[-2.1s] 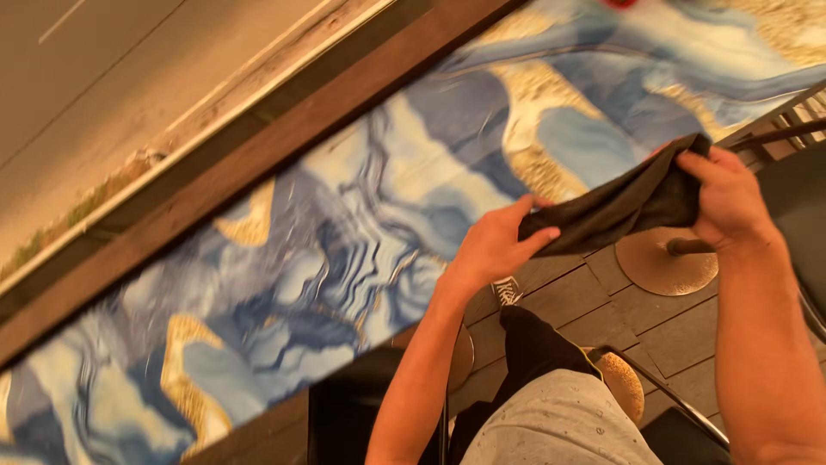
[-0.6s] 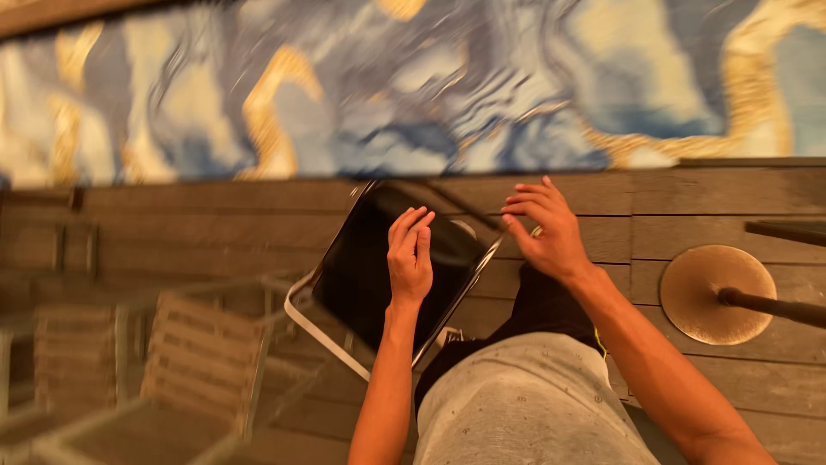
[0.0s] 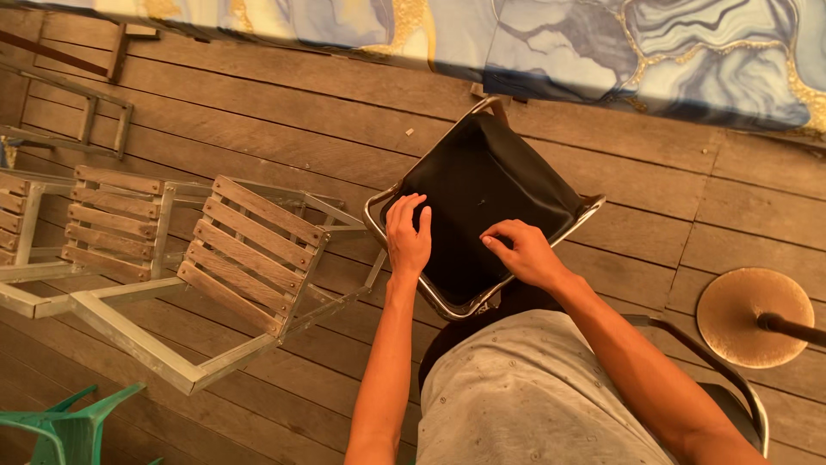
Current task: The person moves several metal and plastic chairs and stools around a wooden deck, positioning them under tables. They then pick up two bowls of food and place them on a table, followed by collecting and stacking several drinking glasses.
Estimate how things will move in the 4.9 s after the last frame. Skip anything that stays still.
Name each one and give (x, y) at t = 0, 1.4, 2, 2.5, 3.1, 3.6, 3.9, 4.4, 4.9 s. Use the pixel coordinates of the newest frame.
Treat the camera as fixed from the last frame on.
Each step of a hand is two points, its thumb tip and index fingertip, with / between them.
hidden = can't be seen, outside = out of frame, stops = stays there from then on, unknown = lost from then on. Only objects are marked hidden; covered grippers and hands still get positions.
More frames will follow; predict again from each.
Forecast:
black bar stool with chrome frame: (480, 204) (487, 216) (495, 213) (508, 213) (550, 170) (594, 152) (596, 156) (597, 162) (606, 175)
left hand: (426, 211)/(421, 199) (431, 276)/(419, 254) (436, 292)/(432, 276) (453, 295)/(454, 286) (485, 248)/(485, 241) (547, 219)/(544, 212) (545, 220)/(540, 212) (541, 228)/(542, 216) (615, 294)/(636, 268)
right hand: (486, 242)/(485, 237) (430, 289)/(442, 281) (491, 317)/(499, 306) (520, 315)/(532, 309) (552, 273)/(560, 272) (621, 232)/(630, 230) (617, 236)/(623, 233) (608, 241)/(614, 237) (619, 311)/(645, 288)

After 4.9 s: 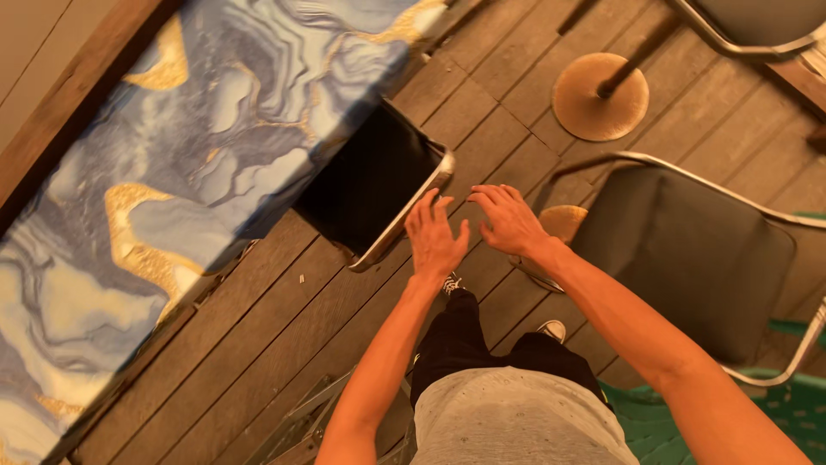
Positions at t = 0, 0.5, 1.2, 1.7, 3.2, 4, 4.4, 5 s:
black bar stool with chrome frame: (684, 265) (684, 265) (684, 265) (660, 256) (600, 226) (572, 181) (572, 121) (542, 124)
left hand: (465, 222)/(448, 198) (673, 307)/(672, 278) (758, 325)/(749, 295) (793, 300)/(778, 277) (721, 302)/(700, 304) (657, 256)/(649, 255) (625, 197)/(619, 195) (594, 199)/(588, 197)
right hand: (482, 225)/(470, 199) (695, 298)/(695, 279) (774, 320)/(771, 303) (800, 287)/(798, 284) (744, 270)/(738, 260) (697, 226)/(693, 221) (675, 177)/(674, 172) (646, 170)/(642, 164)

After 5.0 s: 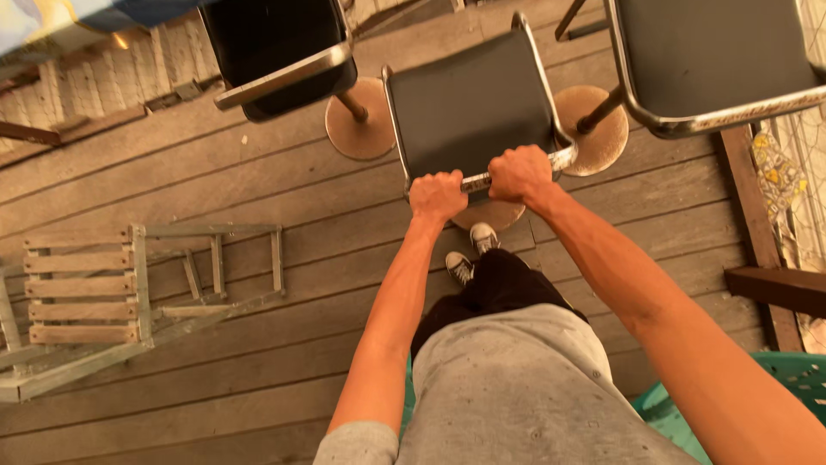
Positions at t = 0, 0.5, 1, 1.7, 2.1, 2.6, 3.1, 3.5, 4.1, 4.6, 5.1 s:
black bar stool with chrome frame: (471, 110) (489, 118) (456, 35) (451, 2) (444, 1) (442, 7) (442, 0) outside outside outside outside
left hand: (457, 190)/(454, 185) (477, 207)/(472, 202) (454, 129)/(450, 125) (459, 99)/(457, 95) (443, 98)/(442, 95) (449, 102)/(446, 102) (447, 99)/(444, 97) (434, 77)/(433, 75) (410, 45)/(409, 46) (433, 41)/(420, 10) (520, 17)/(513, 11)
right hand: (500, 185)/(505, 180) (515, 205)/(522, 203) (493, 120)/(497, 116) (494, 84)/(500, 81) (481, 82)/(486, 79) (476, 88)/(492, 80) (484, 80)/(491, 79) (469, 64)/(477, 60) (447, 23)/(453, 22) (466, 26)/outside (560, 4)/(545, 9)

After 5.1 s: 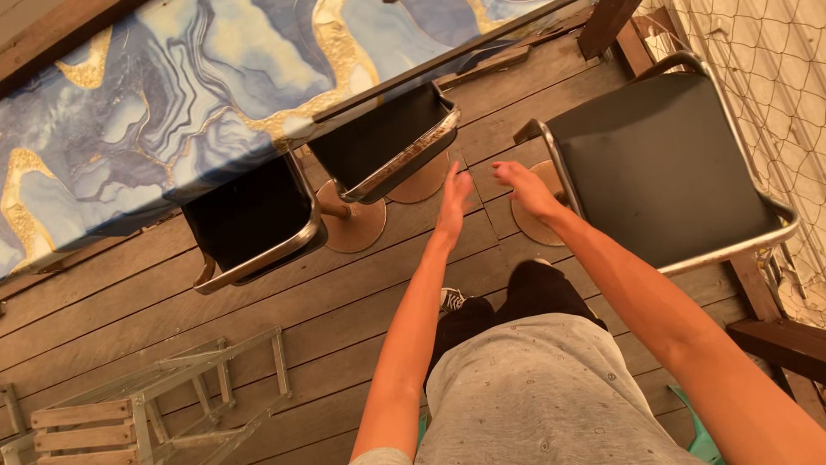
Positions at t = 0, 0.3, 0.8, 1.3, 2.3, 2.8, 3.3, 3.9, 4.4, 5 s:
black bar stool with chrome frame: (652, 171) (652, 171) (647, 166) (644, 166) (637, 160) (632, 123) (615, 50) (611, 40) (595, 28) (613, 33)
left hand: (468, 181)/(463, 164) (555, 179)/(544, 206) (685, 268)/(658, 255) (667, 277)/(642, 269) (663, 267)/(636, 264) (643, 225)/(624, 220) (625, 135)/(609, 131) (602, 116)/(587, 111) (590, 92)/(575, 92) (608, 106)/(599, 104)
right hand: (503, 170)/(492, 165) (595, 167)/(592, 196) (668, 223)/(674, 231) (700, 270)/(691, 260) (689, 255)/(692, 245) (674, 212)/(680, 205) (654, 118)/(657, 113) (639, 100)/(642, 92) (623, 64)/(626, 60) (649, 81)/(648, 77)

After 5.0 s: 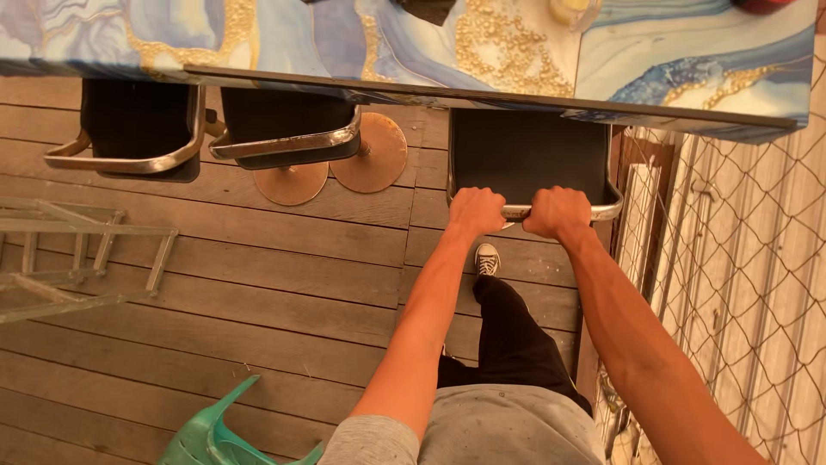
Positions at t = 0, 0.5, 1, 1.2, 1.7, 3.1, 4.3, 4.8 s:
black bar stool with chrome frame: (532, 158) (526, 147) (530, 145) (530, 147) (531, 161) (391, 179) hidden hidden
left hand: (496, 217)/(493, 210) (487, 189)/(488, 182) (489, 182)/(489, 175) (488, 183)/(489, 179) (492, 216)/(486, 208) (213, 373)/(230, 368) outside outside
right hand: (534, 217)/(540, 212) (529, 193)/(534, 188) (530, 186)/(537, 183) (531, 187)/(537, 185) (524, 217)/(533, 214) (248, 321)/(286, 320) outside outside

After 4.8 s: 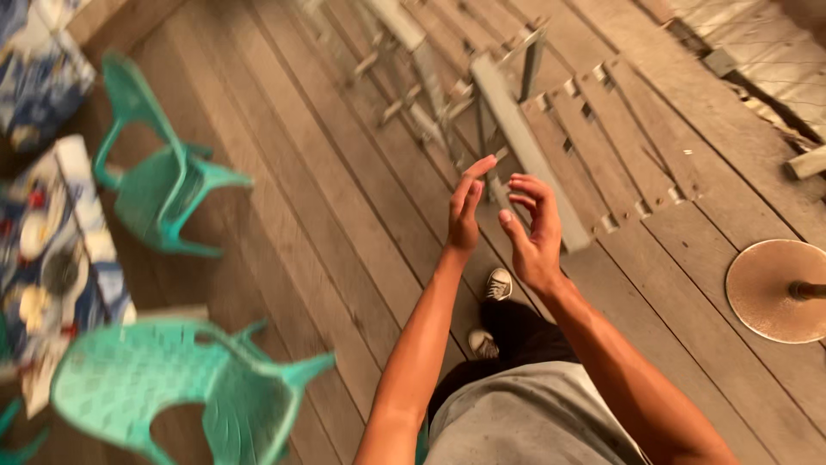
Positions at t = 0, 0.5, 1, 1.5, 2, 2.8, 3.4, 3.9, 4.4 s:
wooden slatted chair with gray metal frame: (600, 155) (600, 155) (600, 155) (600, 155) (603, 180) (601, 195) (652, 182) (760, 132) outside
left hand: (476, 177)/(491, 156) (496, 125)/(484, 131) (479, 154)/(472, 148) (492, 112)/(488, 91) (512, 111)/(515, 94) (510, 144)/(509, 158) (553, 136)/(544, 149) (659, 74)/(646, 90) (795, 3)/(772, 26)
right hand: (503, 210)/(516, 181) (528, 160)/(537, 153) (546, 267)/(543, 268) (613, 308)/(602, 310) (625, 288)/(623, 289) (651, 324)/(637, 311) (751, 332)/(722, 320) outside outside

